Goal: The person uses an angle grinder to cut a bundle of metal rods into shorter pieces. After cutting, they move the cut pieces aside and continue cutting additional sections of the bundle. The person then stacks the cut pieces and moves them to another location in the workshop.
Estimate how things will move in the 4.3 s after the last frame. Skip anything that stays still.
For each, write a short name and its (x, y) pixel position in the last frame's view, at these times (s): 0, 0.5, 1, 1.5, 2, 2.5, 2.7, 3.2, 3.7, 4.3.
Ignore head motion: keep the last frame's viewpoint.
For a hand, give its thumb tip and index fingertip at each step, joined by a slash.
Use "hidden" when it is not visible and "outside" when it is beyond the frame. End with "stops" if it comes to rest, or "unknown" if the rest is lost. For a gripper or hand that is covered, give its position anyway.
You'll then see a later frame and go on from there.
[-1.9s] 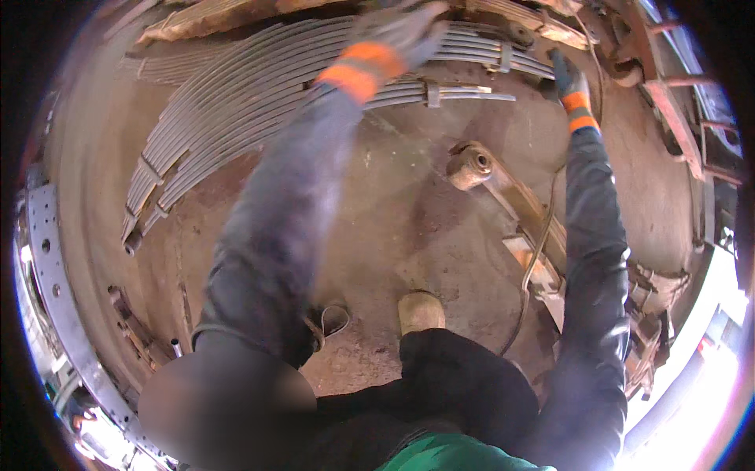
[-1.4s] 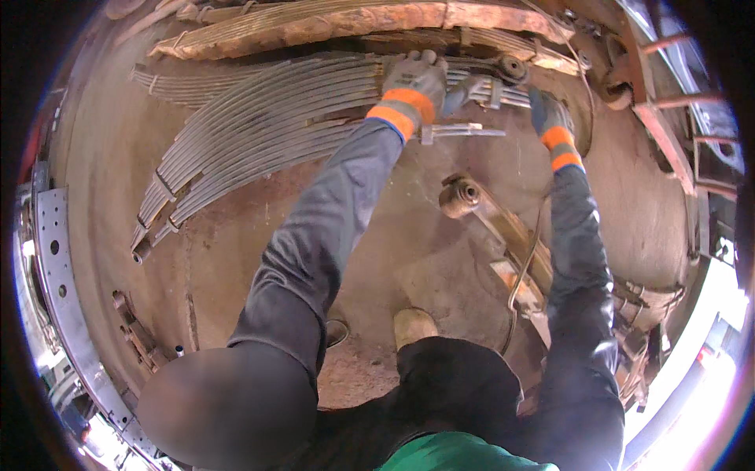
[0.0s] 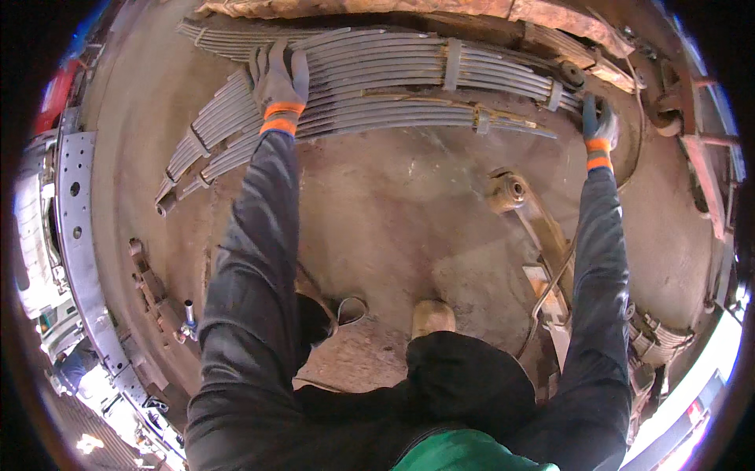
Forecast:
grey steel leaf spring pack: (354, 80) (358, 85) (340, 89) (296, 107) (330, 95) (333, 101) (327, 99) (285, 144) (251, 174) (225, 177)
left hand: (305, 52)/(281, 38) (305, 50)/(290, 42) (272, 45)/(298, 23) (267, 63)/(269, 56) (289, 58)/(291, 58) (268, 69)/(270, 66) (257, 75)/(258, 69) (181, 177)/(181, 152) (217, 236)/(207, 226) (226, 229)/(220, 222)
right hand: (590, 96)/(594, 98) (597, 104)/(596, 106) (589, 60)/(586, 62) (305, 38)/(329, 32) (316, 42)/(340, 35) (318, 8)/(346, 5) (298, 31)/(325, 11) (310, 193)/(288, 162) (285, 201)/(272, 174) (274, 182)/(270, 177)

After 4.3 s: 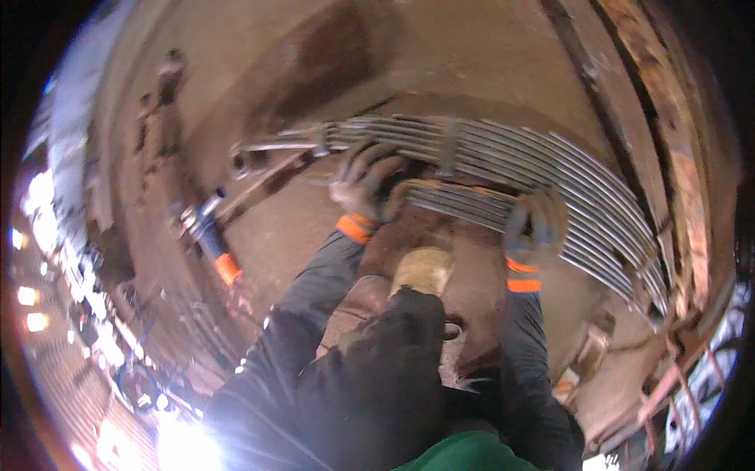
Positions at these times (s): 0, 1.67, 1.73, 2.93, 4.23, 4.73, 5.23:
grey steel leaf spring pack: (531, 177) (585, 398) (585, 398) (535, 195) (575, 135) (593, 135) (593, 135)
left hand: (404, 178)/(399, 160) (51, 254)/(72, 250) (44, 230)/(64, 229) (254, 158)/(261, 176) (279, 53)/(283, 56) (239, 103)/(245, 121) outside

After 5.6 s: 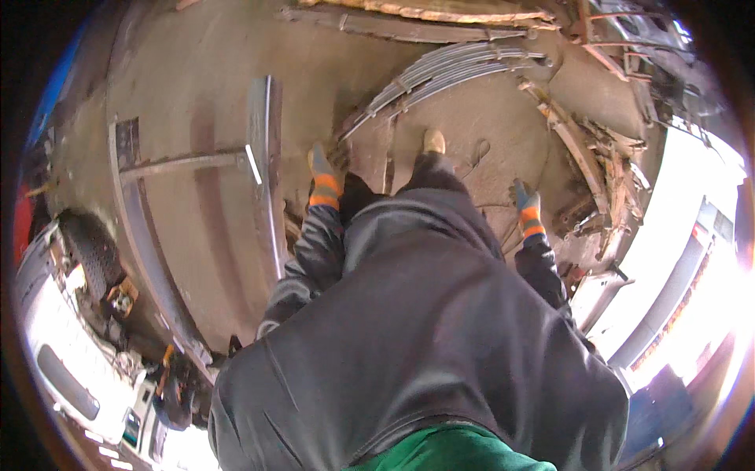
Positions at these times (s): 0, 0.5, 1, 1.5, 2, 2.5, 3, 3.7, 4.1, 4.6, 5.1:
grey steel leaf spring pack: (434, 68) (434, 68) (434, 68) (432, 73) (442, 73) (451, 72) (452, 69) (453, 74) (443, 72) (444, 75) (429, 87)
left hand: (314, 143)/(335, 142) (330, 142)/(343, 147) (326, 156)/(329, 161) (328, 147)/(334, 147) (334, 159)/(343, 158) (346, 174)/(359, 177) (341, 153)/(352, 159) (329, 136)/(342, 142) (314, 105)/(322, 107) (312, 120)/(320, 121) (295, 119)/(303, 122)
right hand: (514, 182)/(511, 182) (434, 203)/(436, 198) (396, 143)/(390, 147) (363, 153)/(360, 151) (351, 157)/(350, 158) (366, 172)/(369, 180) (374, 145)/(355, 147) (371, 136)/(351, 141) (352, 111)/(332, 115) (370, 121)/(360, 128) (449, 70)/(456, 78)

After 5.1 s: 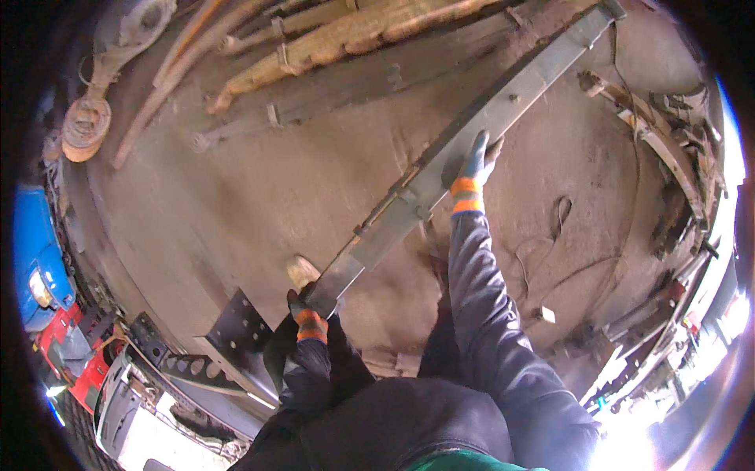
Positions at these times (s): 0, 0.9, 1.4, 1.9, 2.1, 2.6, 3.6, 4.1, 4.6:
grey steel leaf spring pack: (460, 147) (451, 83) (451, 83) (451, 83) (451, 83) (453, 92) (487, 90) stops
left hand: (292, 292)/(306, 284) (422, 407)/(417, 381) (341, 360)/(354, 349) (688, 103)/(643, 82) (641, 51)/(607, 38) (422, 65)/(412, 52) (462, 114)/(446, 97) (466, 108)/(459, 86) (475, 126)/(456, 115)
right hand: (484, 129)/(499, 129) (608, 350)/(615, 336) (670, 313)/(670, 287) (735, 249)/(726, 249) (718, 168)/(711, 168) (600, 1)/(593, 1) (610, 2)/outside outside outside

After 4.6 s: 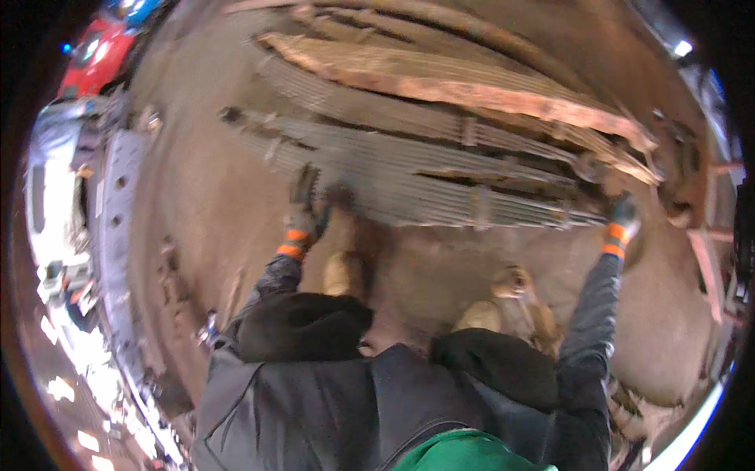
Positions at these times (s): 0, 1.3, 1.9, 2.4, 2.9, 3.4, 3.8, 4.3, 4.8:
rusty tan leaf spring pack: (454, 82) (454, 82) (454, 82) (454, 82) (454, 82) (454, 82) (454, 82) (454, 82) (443, 102)
thin power cable: hidden (635, 243) (616, 257) (617, 238) stops
left hand: (327, 193)/(316, 169) (381, 165)/(367, 134) (381, 163)/(366, 134) (371, 160)/(355, 132) (256, 258)/(261, 249) (323, 286)/(335, 281) (588, 255)/(582, 250) (630, 223)/(621, 224) (621, 197)/(609, 203)
right hand: (623, 198)/(622, 201) (684, 127)/(683, 132) (656, 144)/(659, 144) (633, 172)/(644, 157) outside unknown

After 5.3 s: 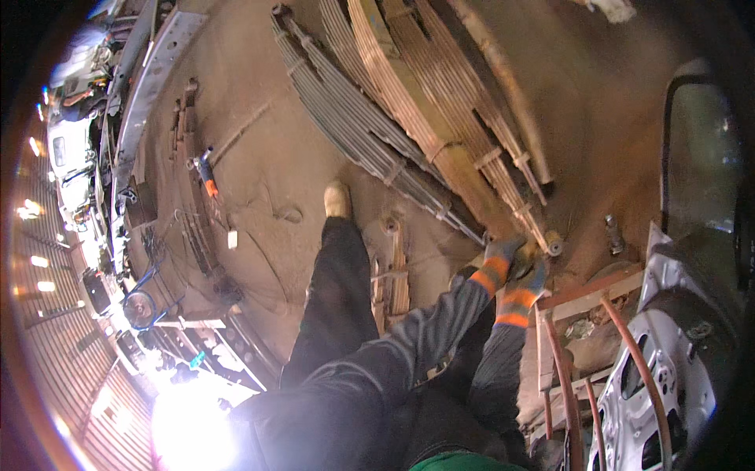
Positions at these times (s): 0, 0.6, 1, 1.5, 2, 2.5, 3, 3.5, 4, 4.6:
rusty tan leaf spring pack: (407, 88) (316, 47) (294, 52) (313, 53) (349, 56) (354, 57) (425, 55) stops
left hand: (521, 237)/(522, 239) (397, 273)/(412, 276) (411, 272)/(427, 270) (387, 267)/(384, 269) (350, 264)/(351, 263) (349, 262)/(348, 259) (349, 259)/(353, 258) (295, 219)/(308, 220) (196, 245)/(206, 246) (163, 160)/(173, 162)
right hand: (539, 255)/(532, 249) (401, 297)/(419, 288) (429, 272)/(418, 272) (392, 281)/(399, 277) (357, 274)/(371, 272) (341, 263)/(356, 261) (349, 269)/(366, 259) (422, 301)/(445, 291) (350, 383)/(373, 388) (312, 124)/(335, 122)

